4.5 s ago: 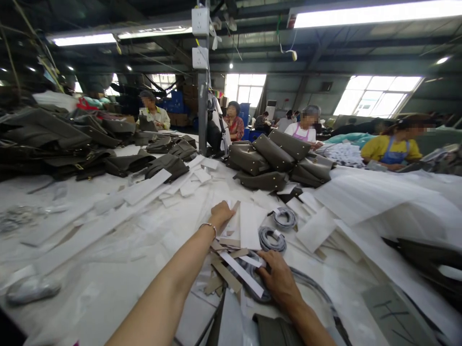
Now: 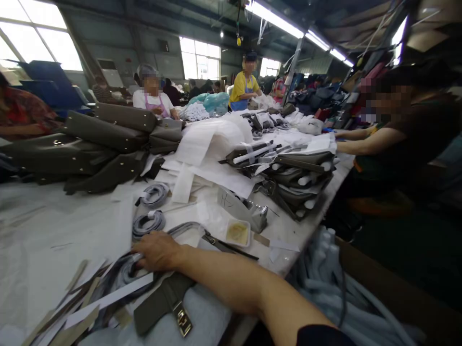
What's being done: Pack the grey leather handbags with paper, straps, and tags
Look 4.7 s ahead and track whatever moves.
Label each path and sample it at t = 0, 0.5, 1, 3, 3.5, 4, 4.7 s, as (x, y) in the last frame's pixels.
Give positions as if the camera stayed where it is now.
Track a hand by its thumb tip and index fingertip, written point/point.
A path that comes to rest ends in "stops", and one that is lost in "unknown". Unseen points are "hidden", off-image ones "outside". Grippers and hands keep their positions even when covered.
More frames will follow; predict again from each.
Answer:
right hand: (132, 266)/(130, 253) (132, 267)/(129, 255) (138, 270)/(127, 271) (145, 265)/(131, 261) (139, 271)/(128, 257) (211, 135)/(214, 138) (233, 114)/(228, 119)

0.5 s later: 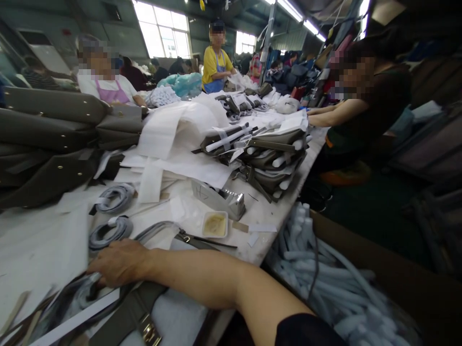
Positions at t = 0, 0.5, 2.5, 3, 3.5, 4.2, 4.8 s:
right hand: (95, 287)/(91, 275) (98, 292)/(84, 296) (111, 281)/(93, 281) (103, 290)/(87, 279) (167, 123)/(173, 126) (200, 97)/(197, 103) (207, 88)/(195, 95)

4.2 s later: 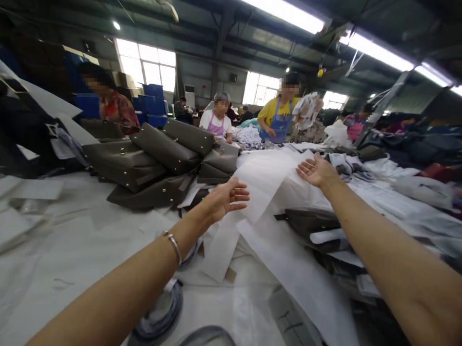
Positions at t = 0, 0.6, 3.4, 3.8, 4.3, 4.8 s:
bundle of brown and white tags: hidden hidden (43, 299) (25, 312) stops
large white foam sheet: hidden hidden (142, 291) (153, 280) (189, 249) (252, 197)
left hand: (237, 175)/(245, 188) (237, 154)/(251, 161) (14, 285)/(13, 271) outside outside outside
right hand: (317, 156)/(307, 161) (329, 149)/(308, 152) unknown

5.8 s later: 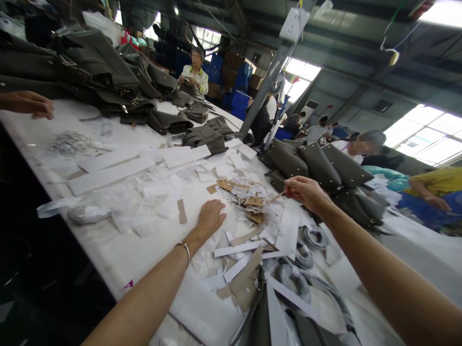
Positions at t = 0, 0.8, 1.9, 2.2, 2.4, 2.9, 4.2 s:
grey leather handbag with gold clasp: (296, 324) (296, 324) (296, 324) (296, 324) (296, 324) (296, 324) outside
bunch of white and brown paper strips: (244, 264) (244, 264) (244, 264) (248, 254) (256, 253) (251, 255) (251, 255)
single hang tag with string: (266, 209) (322, 265) outside outside hidden hidden (278, 302)
left hand: (223, 215)/(225, 208) (319, 252)/(317, 230) (291, 302)/(298, 291) (289, 286)/(296, 286) (280, 256)/(285, 248) (271, 278)/(266, 283) (270, 298)/(273, 306)
right hand: (288, 177)/(292, 180) (368, 240)/(338, 231) outside outside outside (310, 311)/(297, 302) (289, 316)/(286, 317)

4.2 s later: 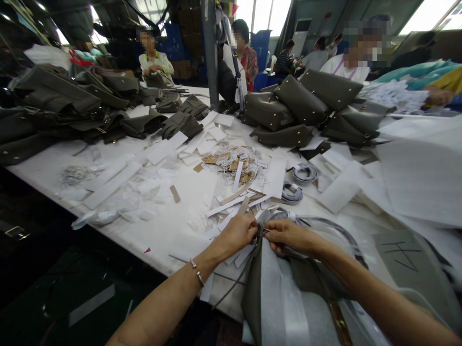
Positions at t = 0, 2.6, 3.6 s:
grey leather handbag with gold clasp: (314, 300) (313, 299) (332, 325)
single hang tag with string: (260, 231) (238, 208) hidden
left hand: (255, 230)/(257, 235) (237, 201)/(230, 209) (281, 284)/(285, 258)
right hand: (265, 237)/(266, 239) (258, 226)/(258, 225) outside

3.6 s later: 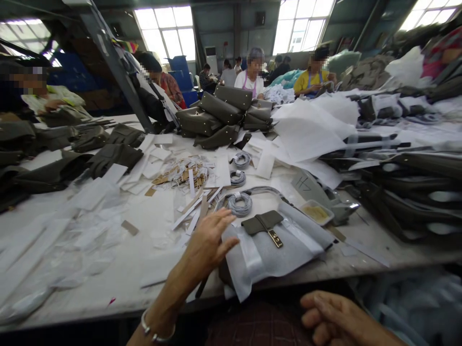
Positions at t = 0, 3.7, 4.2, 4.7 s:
grey leather handbag with gold clasp: (271, 245) hidden (285, 237) (280, 239)
right hand: (309, 288)/(304, 301) (351, 237)/(341, 233) (277, 243)/(275, 235) (281, 239)/(277, 224)

